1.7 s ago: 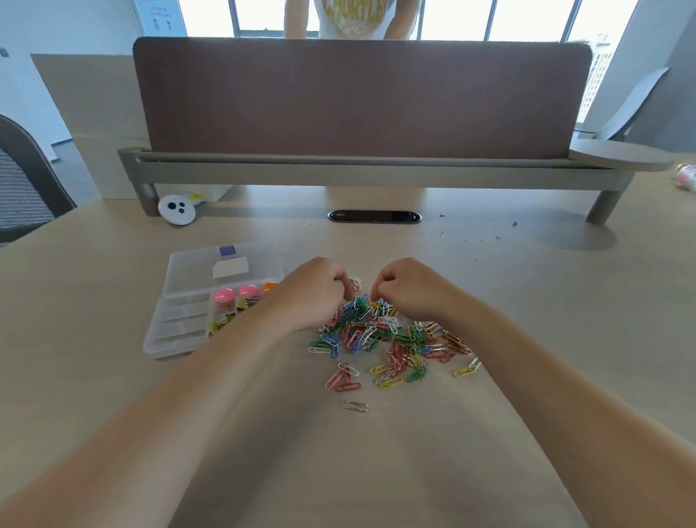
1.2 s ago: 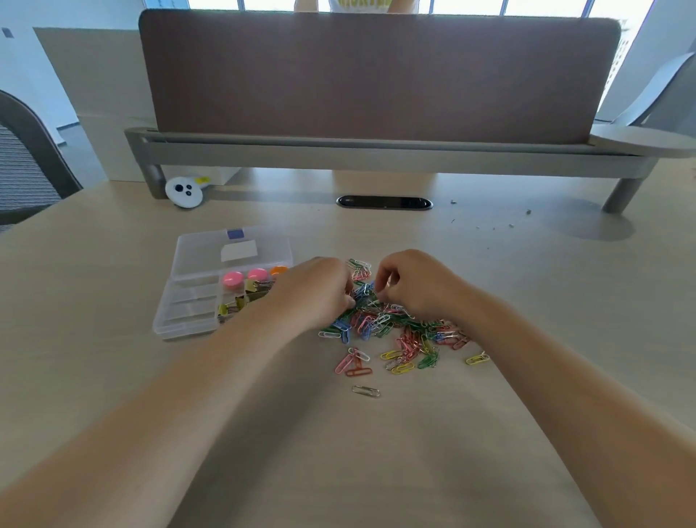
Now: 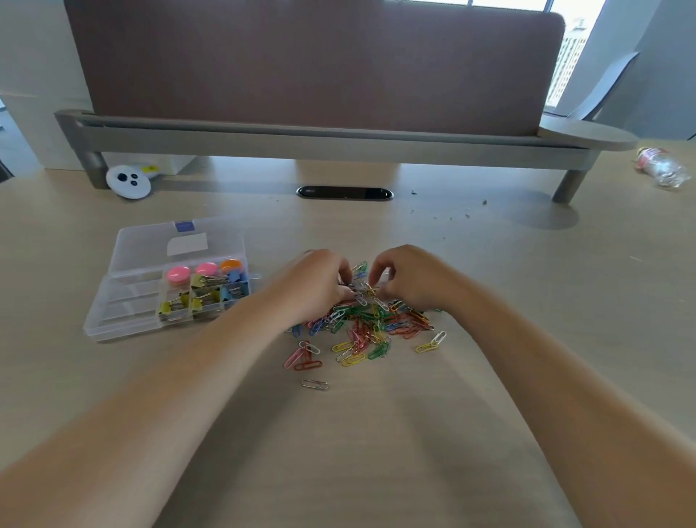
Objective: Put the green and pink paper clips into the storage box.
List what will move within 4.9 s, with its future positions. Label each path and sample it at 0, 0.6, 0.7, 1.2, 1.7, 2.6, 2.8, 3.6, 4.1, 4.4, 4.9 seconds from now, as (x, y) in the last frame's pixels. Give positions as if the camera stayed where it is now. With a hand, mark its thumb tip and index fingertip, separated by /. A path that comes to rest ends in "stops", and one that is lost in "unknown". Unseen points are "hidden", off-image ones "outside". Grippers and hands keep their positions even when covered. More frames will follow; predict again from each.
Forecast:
left hand: (358, 286)/(352, 277) (370, 278)/(359, 291) (379, 279)/(365, 290) (386, 281)/(373, 289) (375, 275)/(374, 282) (422, 291)/(414, 305) (427, 293)/(423, 301) (427, 292)/(422, 293) (422, 299)/(421, 301) (418, 294)/(416, 300) (371, 262)/(366, 265)
right hand: (375, 292)/(370, 285) (407, 275)/(427, 280) (423, 280)/(437, 283) (399, 295)/(400, 292) (402, 303)/(408, 301) (432, 302)/(433, 293) (430, 301)/(433, 292) (431, 293)/(437, 292) (429, 289)/(438, 302) (438, 284)/(433, 288) (414, 277)/(403, 276)

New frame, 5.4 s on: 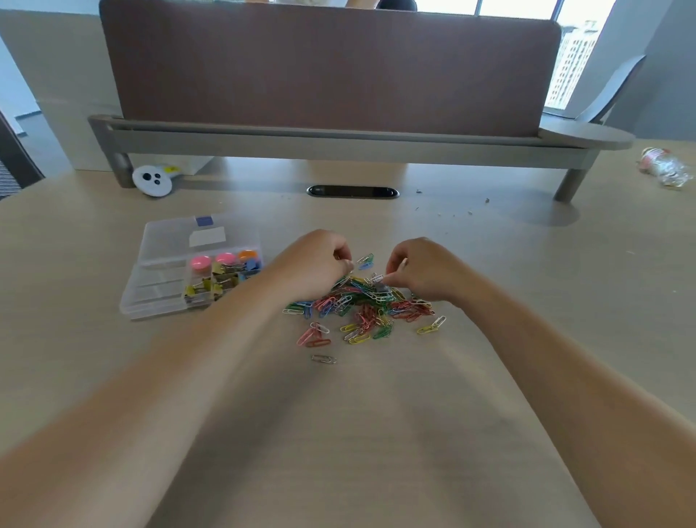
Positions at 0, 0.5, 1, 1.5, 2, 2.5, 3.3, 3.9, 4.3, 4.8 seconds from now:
left hand: (355, 257)/(353, 262) (325, 240)/(341, 251) (330, 275)/(330, 277) (350, 288)/(344, 287) (322, 256)/(320, 262) (325, 282)/(325, 282) (305, 260)/(310, 262) (327, 293)/(320, 291) (316, 259)/(336, 265) (239, 251)/(240, 261)
right hand: (378, 278)/(388, 277) (373, 268)/(378, 270) (356, 253)/(361, 259) (369, 262)/(364, 265) (348, 255)/(344, 266) (354, 275)/(342, 284) (353, 258)/(323, 267) (380, 264)/(378, 275) (390, 263)/(375, 276) (266, 247)/(270, 265)

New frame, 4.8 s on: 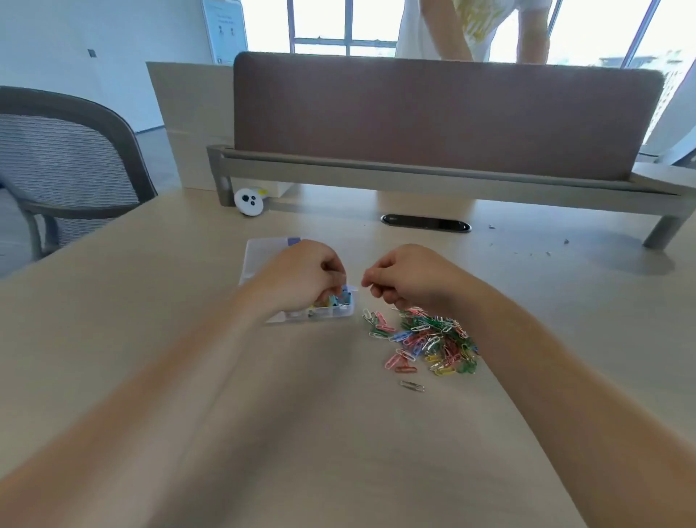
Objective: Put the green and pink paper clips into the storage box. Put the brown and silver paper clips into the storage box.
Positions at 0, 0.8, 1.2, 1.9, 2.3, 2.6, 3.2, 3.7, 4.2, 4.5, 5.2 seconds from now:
left hand: (341, 274)/(342, 284) (293, 275)/(300, 280) (287, 271)/(296, 275) (268, 267)/(285, 269) (258, 260)/(277, 264) (259, 260)/(276, 265) (355, 270)/(363, 275) (437, 324)/(425, 291) (432, 285)/(448, 282) (417, 287)/(423, 277) (438, 333)/(446, 307)
right hand: (364, 273)/(364, 289) (308, 263)/(314, 273) (302, 267)/(305, 272) (295, 271)/(291, 275) (297, 273)/(280, 273) (295, 276)/(280, 274) (384, 275)/(370, 275) (477, 316)/(473, 306) (480, 295)/(458, 285) (464, 287)/(440, 273) (536, 324)/(498, 309)

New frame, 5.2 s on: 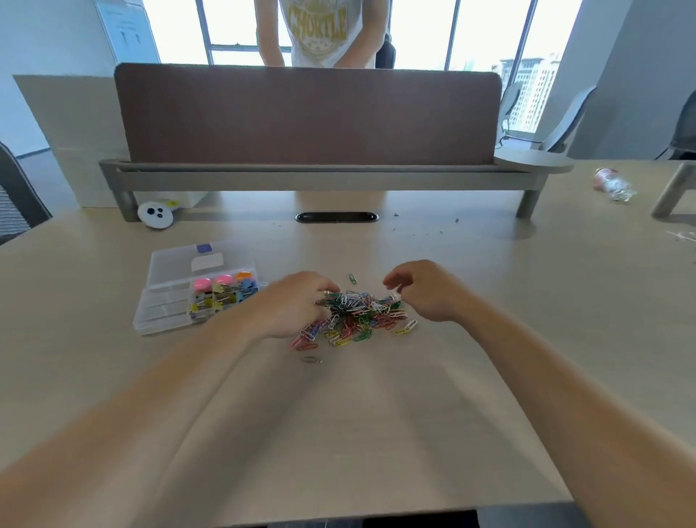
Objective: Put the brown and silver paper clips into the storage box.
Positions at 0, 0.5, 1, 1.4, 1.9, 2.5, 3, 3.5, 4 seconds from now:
left hand: (332, 310)/(340, 286) (343, 330)/(341, 295) (310, 314)/(317, 302) (317, 333)/(315, 313) (325, 287)/(336, 274) (332, 287)/(344, 281) (335, 287)/(348, 282) (335, 286)/(347, 283) (312, 284)/(325, 284)
right hand: (413, 289)/(386, 282) (389, 319)/(381, 309) (397, 300)/(399, 297) (391, 307)/(383, 319) (377, 286)/(358, 276) (369, 288)/(359, 286) (363, 298)/(356, 299) (360, 289)/(359, 296) (344, 274)/(341, 283)

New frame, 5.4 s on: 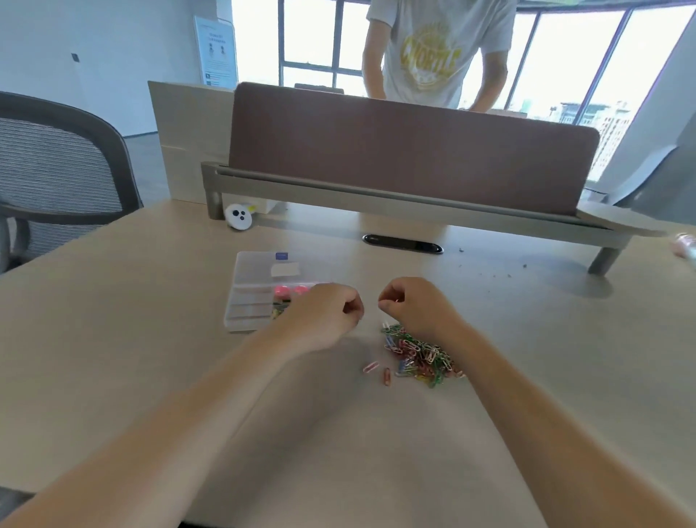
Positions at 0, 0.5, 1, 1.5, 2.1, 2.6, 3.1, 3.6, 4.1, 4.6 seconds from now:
pile of colored paper clips: (419, 355) (420, 348) (421, 349) (420, 350) (398, 360) stops
small bunch of paper clips: hidden hidden hidden (425, 319) (402, 319) (320, 293) (235, 289) (240, 300) (244, 302) (248, 307)
small bunch of paper clips: hidden hidden hidden (439, 328) (421, 321) (351, 291) (274, 281) (270, 285) stops
left hand: (357, 308)/(360, 314) (426, 371)/(421, 332) (413, 338)/(420, 340) (428, 319)/(424, 313) (406, 310)/(401, 306) (321, 283)/(321, 285) (243, 282)/(244, 284) (242, 289)/(245, 290) (247, 294)/(251, 297) (247, 298)/(259, 297)
right hand: (379, 300)/(377, 303) (432, 360)/(436, 325) (438, 346)/(430, 334) (445, 328)/(444, 327) (429, 317)/(430, 317) (351, 284)/(353, 282) (278, 277)/(277, 275) (274, 281)/(273, 279) stops

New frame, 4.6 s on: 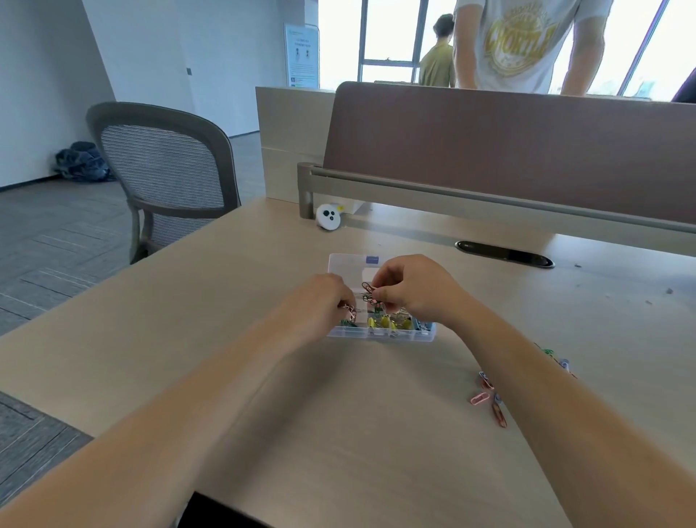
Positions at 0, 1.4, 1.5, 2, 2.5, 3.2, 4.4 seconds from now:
small bunch of paper clips: (372, 296) (370, 298) (369, 298) (343, 312) (345, 318) (350, 321) hidden
left hand: (344, 303)/(355, 303) (340, 300)/(349, 303) (336, 299)/(346, 300) (329, 301)/(335, 297) (324, 304)/(335, 305) (338, 312)/(346, 310) (434, 312)/(436, 325)
right hand: (376, 292)/(375, 291) (374, 293)/(371, 291) (372, 293)/(371, 292) (346, 306)/(345, 305) (347, 309)/(342, 308) (359, 303)/(346, 311) (464, 317)/(450, 320)

